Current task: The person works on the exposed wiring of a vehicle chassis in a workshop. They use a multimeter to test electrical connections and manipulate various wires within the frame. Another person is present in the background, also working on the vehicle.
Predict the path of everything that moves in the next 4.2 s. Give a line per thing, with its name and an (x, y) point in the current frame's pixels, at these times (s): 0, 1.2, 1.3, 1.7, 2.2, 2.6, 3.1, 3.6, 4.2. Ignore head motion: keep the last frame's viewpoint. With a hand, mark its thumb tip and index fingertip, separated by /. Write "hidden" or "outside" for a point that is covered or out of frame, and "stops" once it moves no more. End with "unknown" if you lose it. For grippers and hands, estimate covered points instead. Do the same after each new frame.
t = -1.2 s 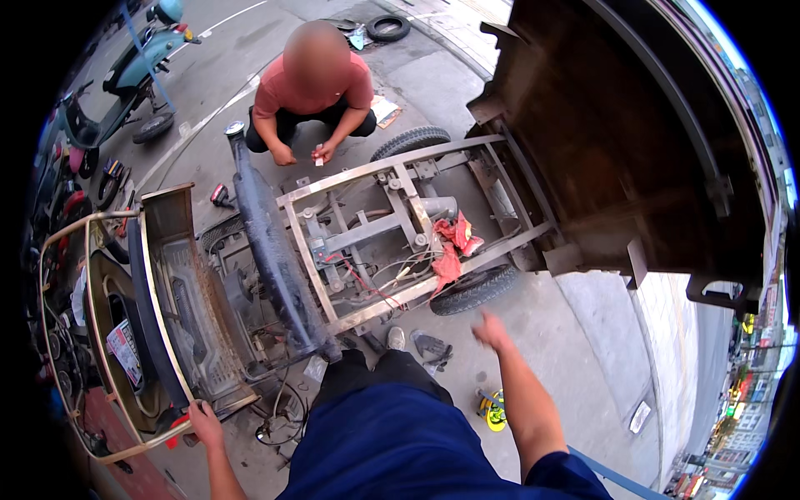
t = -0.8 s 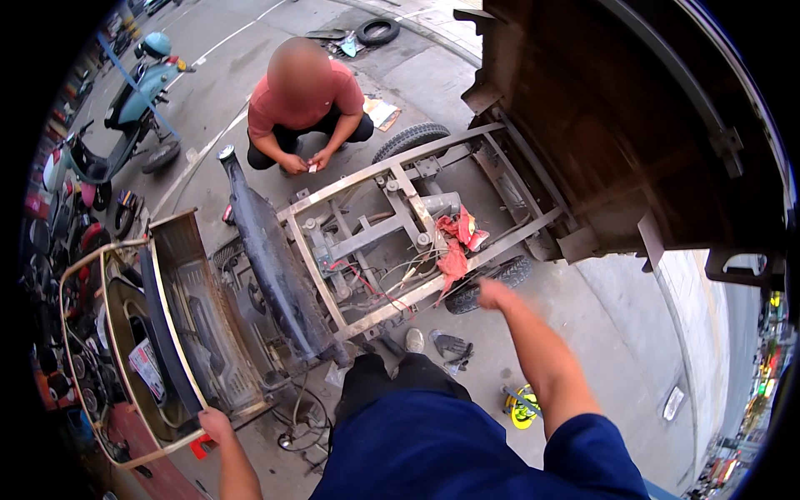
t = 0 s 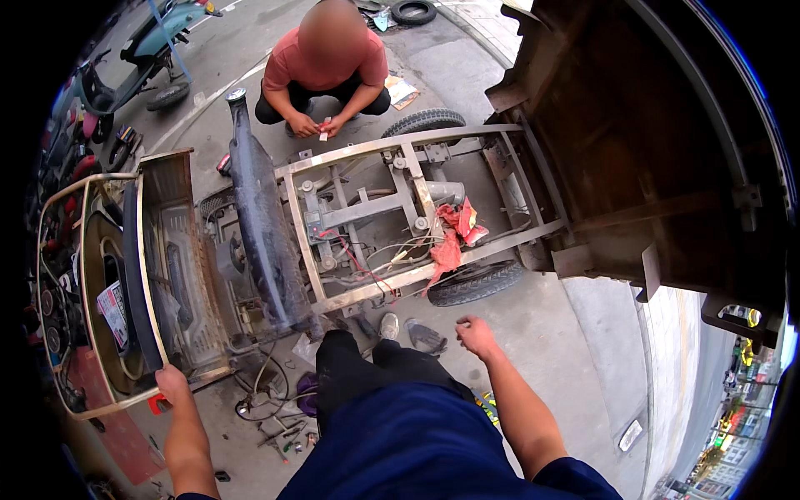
right hand: (458, 330)/(458, 325) (461, 336)/(462, 333) (462, 336)/(463, 332) (461, 340)/(462, 336) (460, 342)/(461, 337) (460, 341)/(461, 336) (457, 342)/(458, 337) (459, 342)/(460, 338) (475, 327)/(474, 323)

